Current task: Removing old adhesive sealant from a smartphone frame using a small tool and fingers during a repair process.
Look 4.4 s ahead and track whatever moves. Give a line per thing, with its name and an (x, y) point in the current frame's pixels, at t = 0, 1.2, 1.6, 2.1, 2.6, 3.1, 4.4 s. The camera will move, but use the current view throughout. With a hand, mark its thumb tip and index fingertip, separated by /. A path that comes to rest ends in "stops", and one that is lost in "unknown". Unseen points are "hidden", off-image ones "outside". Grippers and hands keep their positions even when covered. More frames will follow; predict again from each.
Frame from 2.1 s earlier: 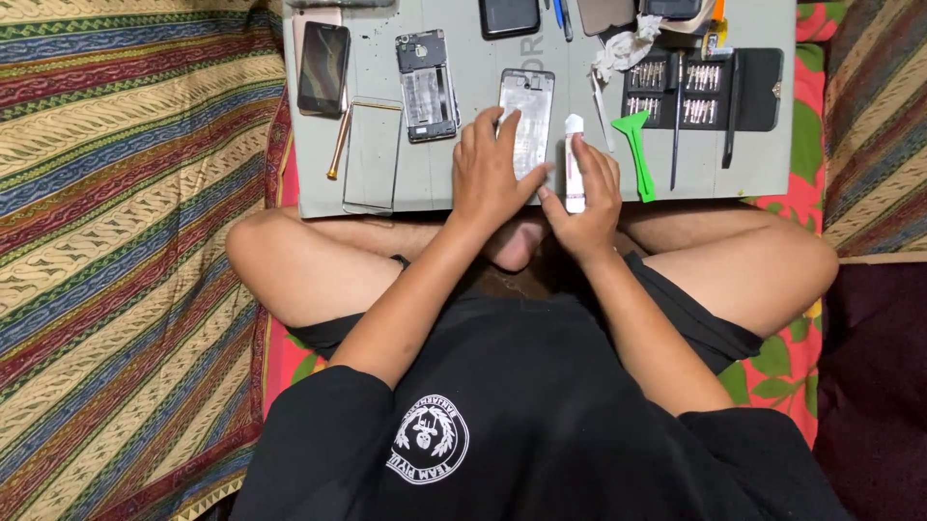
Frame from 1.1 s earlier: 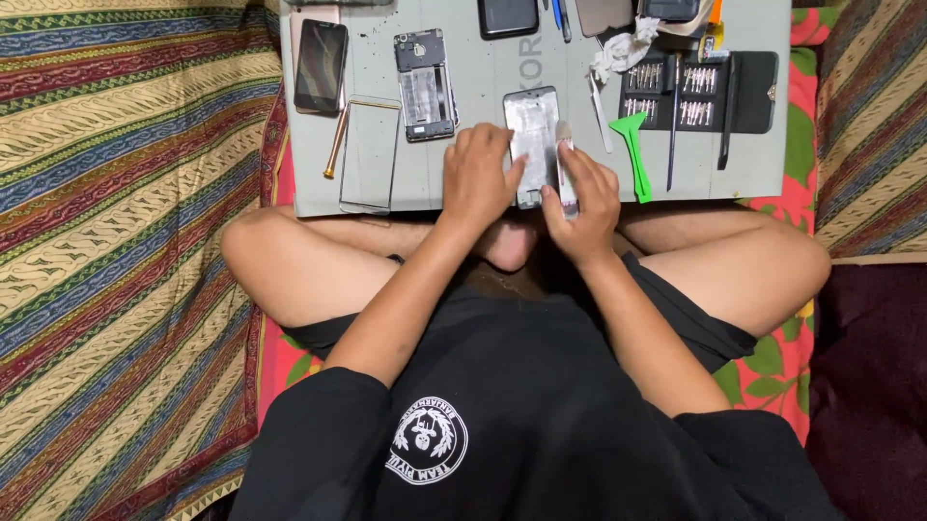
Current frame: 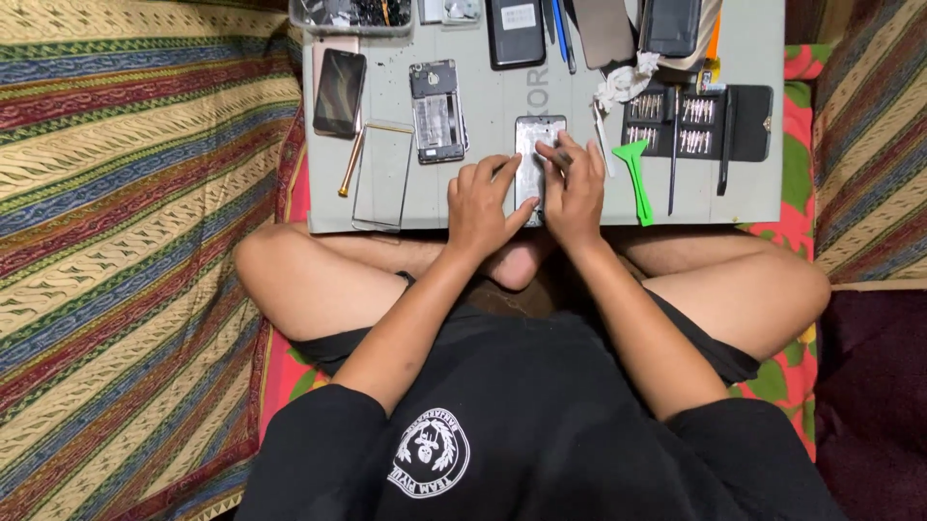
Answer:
white-handled scraper with dark blade: (561, 162) (587, 161) (563, 170) (551, 150) (548, 142) stops
left hand: (534, 200)/(520, 158) (548, 230)/(529, 170) stops
right hand: (548, 160)/(549, 157) (584, 180)/(587, 168) (561, 179)/(555, 163) (549, 155)/(543, 146) (550, 146)/(541, 140) (553, 144)/(543, 139) (542, 142)/(543, 137)

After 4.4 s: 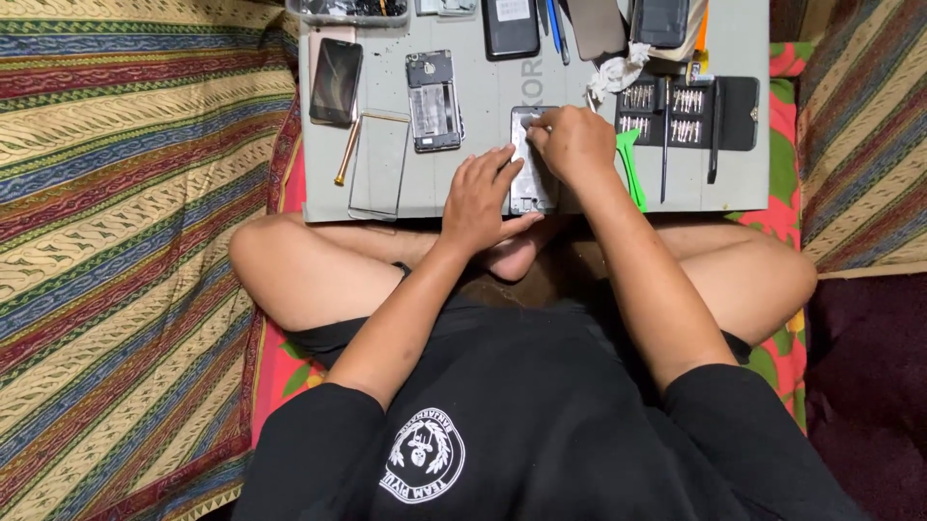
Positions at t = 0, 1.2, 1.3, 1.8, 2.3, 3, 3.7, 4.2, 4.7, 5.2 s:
white-handled scraper with dark blade: (540, 129) (538, 133) (539, 132) (537, 132) (534, 132) (544, 165) (548, 128) (553, 126) (559, 143) (569, 135)
right hand: (538, 133)/(539, 128) (538, 135)/(539, 135) (535, 133)/(539, 131) (535, 134)/(535, 134) (533, 133)/(535, 132) (539, 169)/(542, 170) (541, 133)/(544, 129) (545, 129)/(549, 127) (554, 147)/(557, 147) (565, 140)/(566, 138)

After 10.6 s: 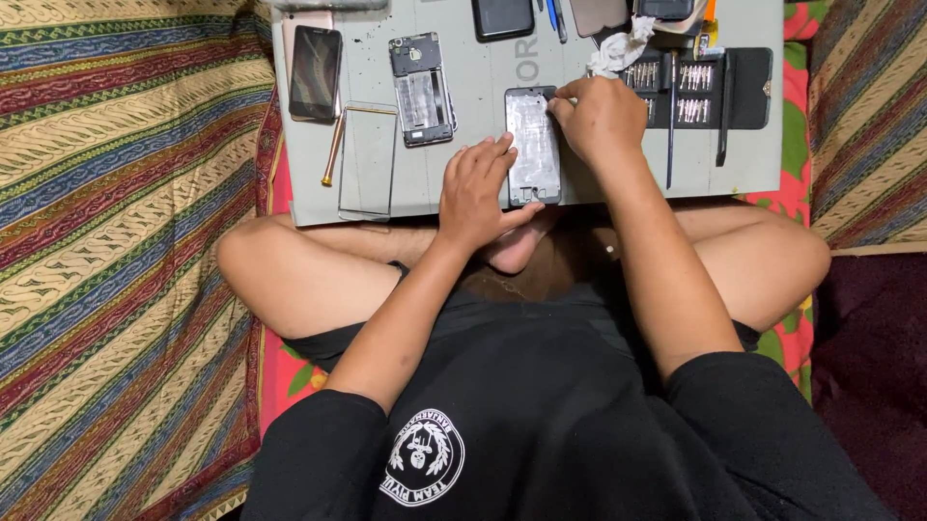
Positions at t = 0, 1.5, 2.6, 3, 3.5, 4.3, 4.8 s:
white-handled scraper with dark blade: (565, 100) (558, 140) (555, 179) (550, 123) (553, 149) (551, 131) (556, 128)
left hand: (537, 206)/(510, 154) (541, 209)/(512, 156) (541, 211)/(512, 162) (535, 208)/(510, 161) (544, 211)/(514, 163) (542, 132)/(528, 116) (522, 87)/(544, 109)
right hand: (557, 109)/(564, 102) (552, 146)/(552, 142) (549, 185)/(551, 181) (542, 126)/(550, 121) (549, 153)/(552, 150) (561, 122)/(548, 146) (565, 122)/(552, 150)

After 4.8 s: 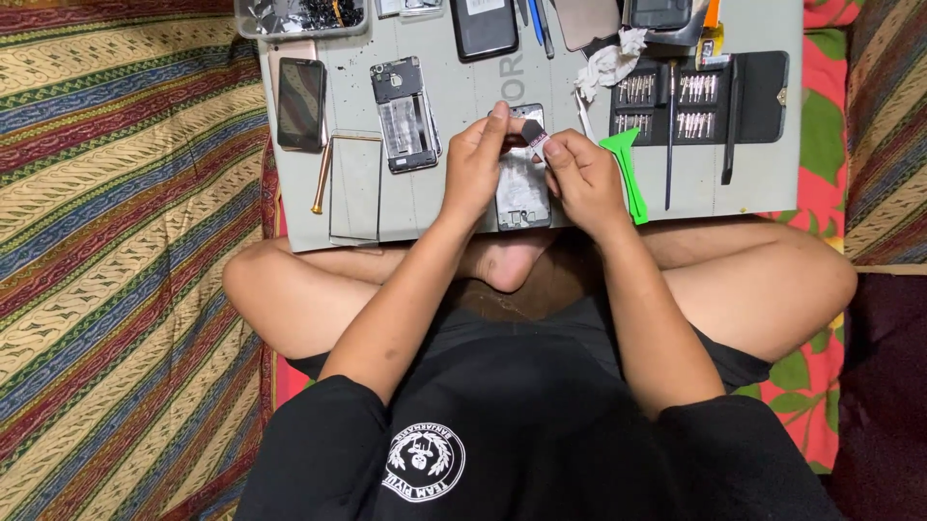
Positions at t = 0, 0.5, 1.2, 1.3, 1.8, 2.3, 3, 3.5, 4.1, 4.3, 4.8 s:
white-handled scraper with dark blade: (543, 148) (549, 154) (530, 164) (534, 156) (489, 150) (485, 160) (491, 164) (498, 165) (514, 173) stops
thin silver craft knife: (584, 117) (584, 117) (584, 117) (584, 117) (584, 117) (578, 121) (545, 160) (550, 161) hidden hidden hidden
left hand: (502, 107)/(530, 126) (535, 136)/(524, 133) (521, 136)/(508, 146) (516, 132)/(502, 139) (470, 123)/(472, 128) (476, 137)/(505, 138) (489, 155)/(496, 179) (504, 168)/(508, 173) (519, 173)/(529, 175) (516, 179)/(520, 175) (506, 171)/(522, 169)
right hand: (553, 140)/(541, 169) (535, 161)/(535, 161) (515, 169)/(514, 182) (527, 163)/(522, 173) (570, 127)/(576, 123) (570, 119)/(579, 118) (527, 162)/(522, 157) (533, 155)/(531, 160) (533, 149)/(528, 161) (531, 154)/(527, 166) (532, 148)/(526, 158)

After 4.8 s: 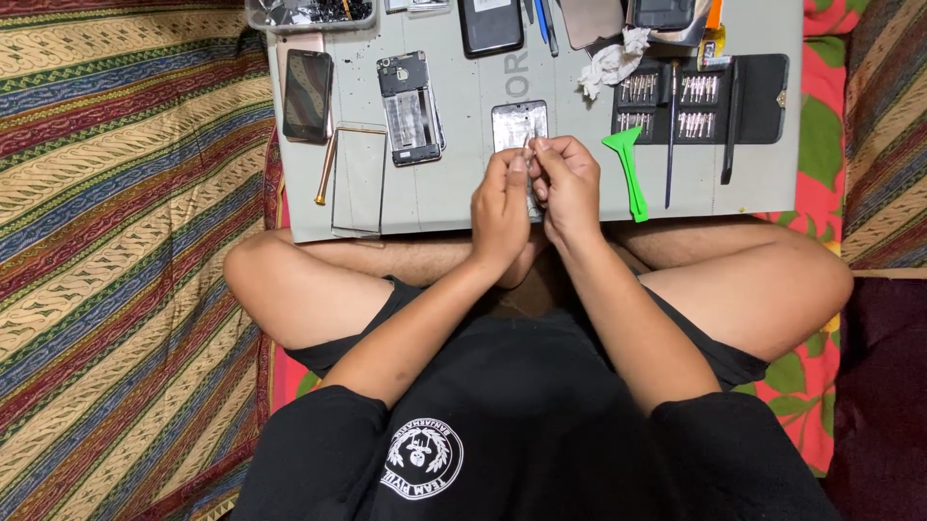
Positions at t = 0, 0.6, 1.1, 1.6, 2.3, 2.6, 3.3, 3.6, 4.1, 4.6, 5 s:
white-handled scraper with dark blade: (521, 166) (507, 163) (505, 169) (517, 160) (527, 158) (511, 151) stops
thin silver craft knife: hidden hidden (561, 159) (556, 151) (549, 141) (541, 153) (532, 149) (535, 136) stops
left hand: (516, 161)/(531, 160) (519, 166)/(515, 154) (513, 175)/(512, 163) (526, 162)/(524, 151) (528, 164)/(528, 146) (506, 155)/(505, 140) (512, 154)/(512, 140) stops
right hand: (542, 140)/(535, 150) (537, 149)/(528, 150) (544, 163)/(536, 163) (550, 146)/(539, 144) (555, 139)/(539, 151) (552, 145)/(535, 144) (538, 143)/(526, 138) stops

